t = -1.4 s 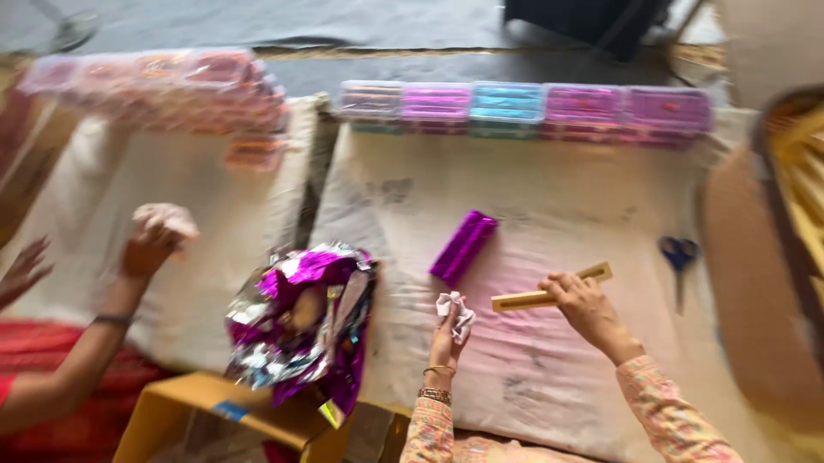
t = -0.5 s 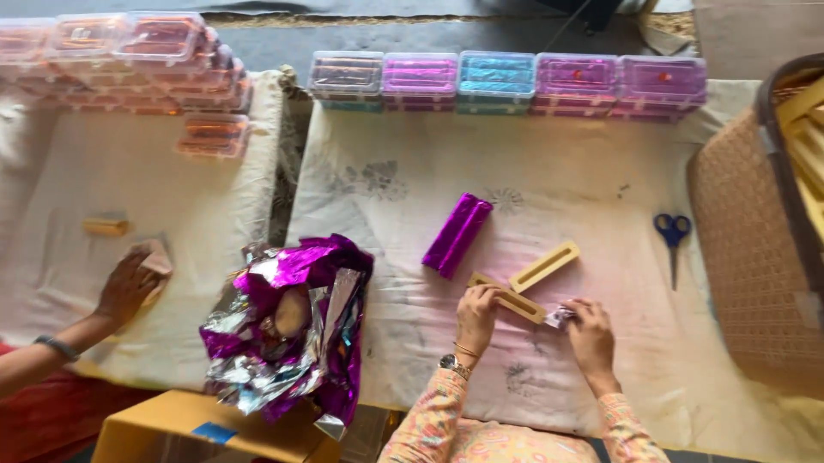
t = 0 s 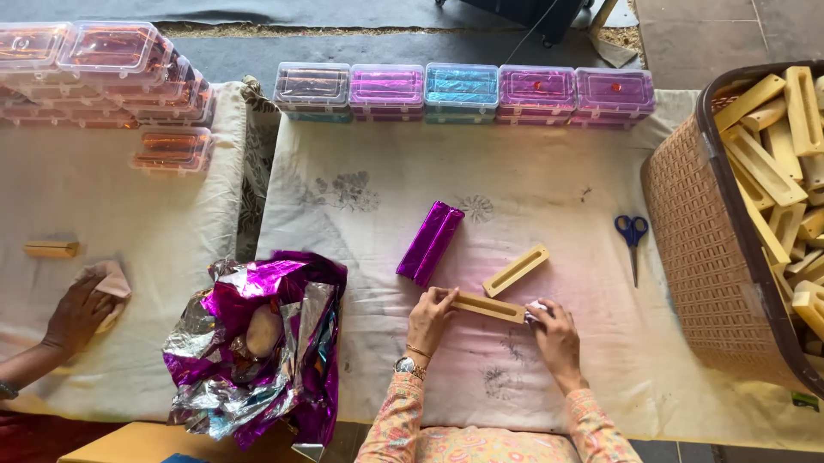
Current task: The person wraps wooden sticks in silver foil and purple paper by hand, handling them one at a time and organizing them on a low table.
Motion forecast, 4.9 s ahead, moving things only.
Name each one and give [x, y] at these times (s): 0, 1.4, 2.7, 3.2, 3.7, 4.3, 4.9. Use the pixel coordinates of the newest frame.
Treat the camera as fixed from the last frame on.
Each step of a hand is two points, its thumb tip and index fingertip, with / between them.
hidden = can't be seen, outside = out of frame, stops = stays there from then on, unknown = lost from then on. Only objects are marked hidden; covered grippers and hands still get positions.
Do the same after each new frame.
slotted wooden stick: [489, 307] [512, 297] stops
small white cloth: [536, 311] [518, 300] [511, 290] [487, 309] [482, 305] [482, 305] [495, 303]
left hand: [452, 311]/[457, 289] [480, 311]/[493, 313] [476, 312]/[489, 313] stops
right hand: [534, 323]/[530, 304] [518, 302]/[512, 285] [515, 301]/[503, 284] [503, 314]/[492, 295] [490, 319]/[481, 300] [490, 320]/[482, 301] [510, 315]/[494, 295]

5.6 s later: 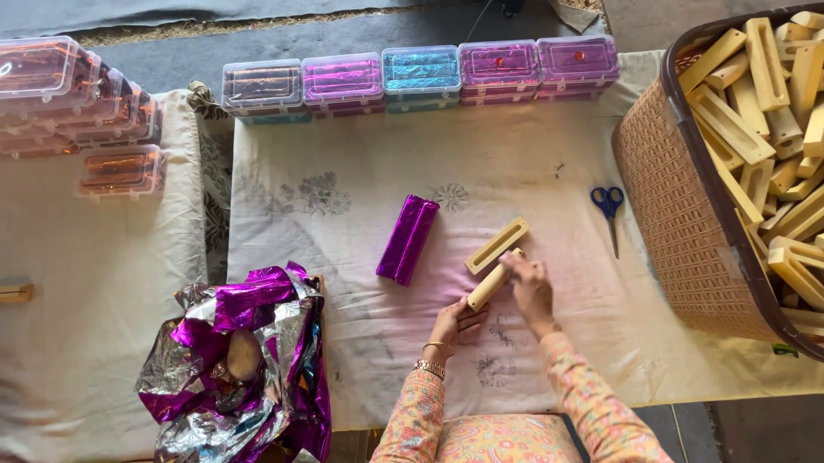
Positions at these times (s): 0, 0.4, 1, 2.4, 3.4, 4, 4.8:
small white cloth: [509, 262] [468, 297] [469, 300] [471, 305] [510, 265] [520, 262] [474, 302]
right hand: [512, 276]/[498, 261] [480, 308]/[467, 293] [479, 313]/[471, 290] [477, 315]/[468, 297] [507, 283]/[497, 266] [517, 288]/[505, 268] [489, 318]/[474, 297]

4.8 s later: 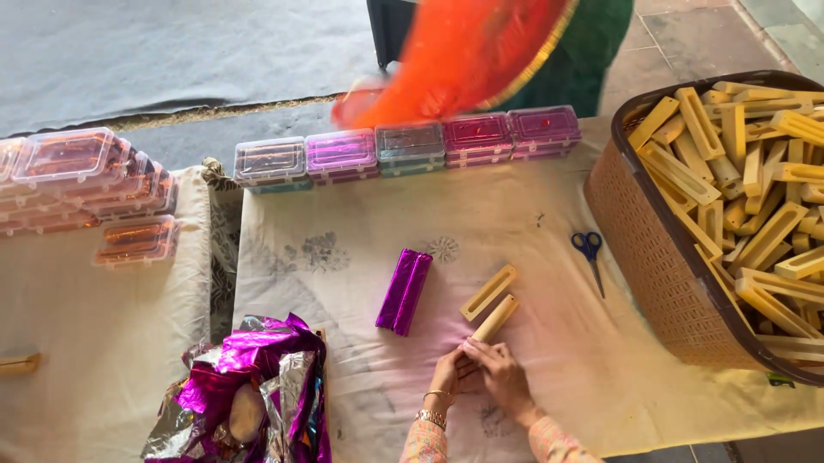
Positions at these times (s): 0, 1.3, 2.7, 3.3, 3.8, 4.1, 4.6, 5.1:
small white cloth: [469, 346] [501, 316] [480, 342] [495, 331] [490, 336] [496, 332] [479, 338] [479, 344]
left hand: [460, 343]/[474, 345] [465, 344]/[479, 345] [476, 359]/[469, 329] stops
right hand: [484, 362]/[467, 341] [503, 332]/[492, 313] [491, 355]/[483, 340] [498, 337]/[493, 327] [498, 342]/[492, 330] [504, 336]/[500, 322] [495, 347]/[485, 328] [500, 356]/[482, 333]

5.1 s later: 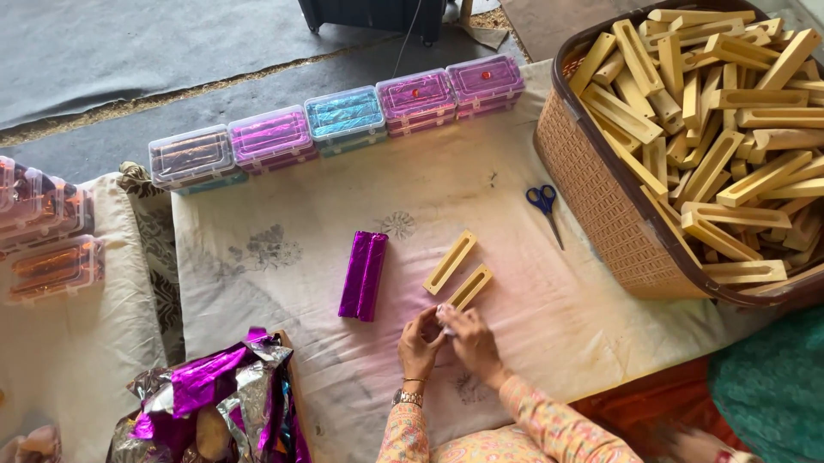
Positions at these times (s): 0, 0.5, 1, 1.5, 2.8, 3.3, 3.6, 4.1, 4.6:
small white cloth: [444, 315] [449, 318] [442, 322] [445, 311] [477, 279] [473, 283] [447, 309] stops
right hand: [467, 323]/[446, 304] [464, 321]/[452, 302] [454, 323]/[448, 309] [461, 320]/[444, 305] [481, 293]/[472, 281] [477, 297]/[463, 287] [465, 319]/[445, 305] stops

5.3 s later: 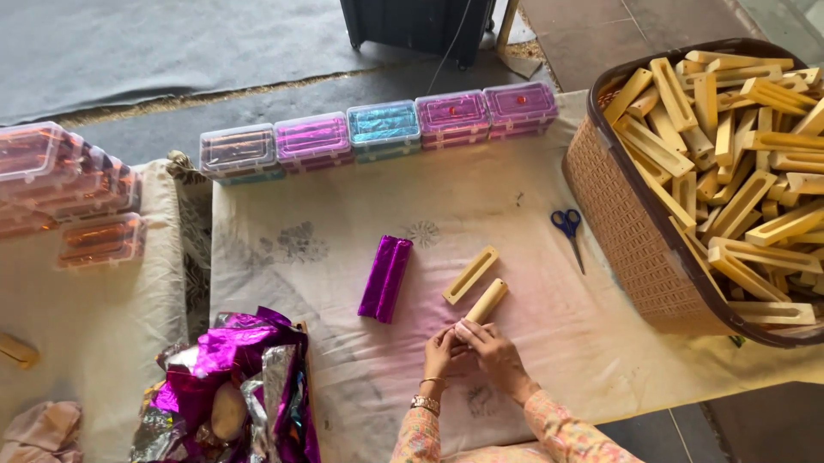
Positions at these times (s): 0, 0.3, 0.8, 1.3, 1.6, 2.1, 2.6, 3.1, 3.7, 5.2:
small white cloth: [462, 328] [496, 290] [497, 290] [472, 313] [465, 325] [477, 325] [468, 323] [465, 324] [460, 336] [456, 328]
right hand: [480, 335]/[470, 320] [496, 305]/[488, 290] [498, 298]/[490, 282] [476, 325]/[469, 312] [473, 327]/[467, 315] [484, 329]/[476, 319] [485, 330]/[475, 320] [480, 334]/[463, 318] [476, 344]/[466, 327] [473, 342]/[455, 322]

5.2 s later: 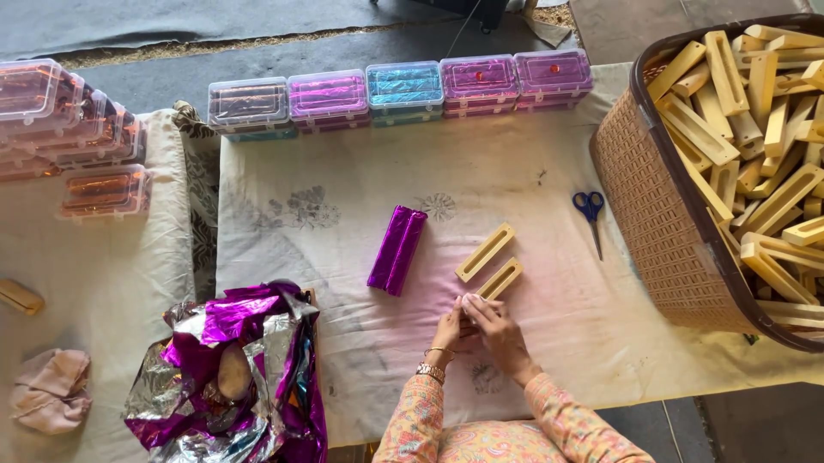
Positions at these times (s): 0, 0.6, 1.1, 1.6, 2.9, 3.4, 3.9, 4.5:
slotted wooden stick: [494, 284] [493, 286] [490, 282] [492, 287] [495, 284] [493, 294] [502, 300] [501, 302]
small white cloth: [467, 302] [469, 303] [468, 302] [504, 275] [467, 302] [515, 268] [532, 283] [529, 284]
left hand: [460, 297]/[477, 312] [455, 297]/[475, 307] [455, 296]/[469, 314] [458, 294]/[479, 308] [456, 295]/[473, 308] [470, 305]/[476, 304] [480, 318]/[476, 300] [483, 319]/[477, 301]
right hand: [484, 317]/[468, 297] [483, 316]/[468, 294] [476, 303]/[479, 293] [504, 290]/[502, 277] [482, 313]/[471, 294] [518, 280]/[515, 262] [533, 293]/[527, 273] [529, 289]/[525, 273]

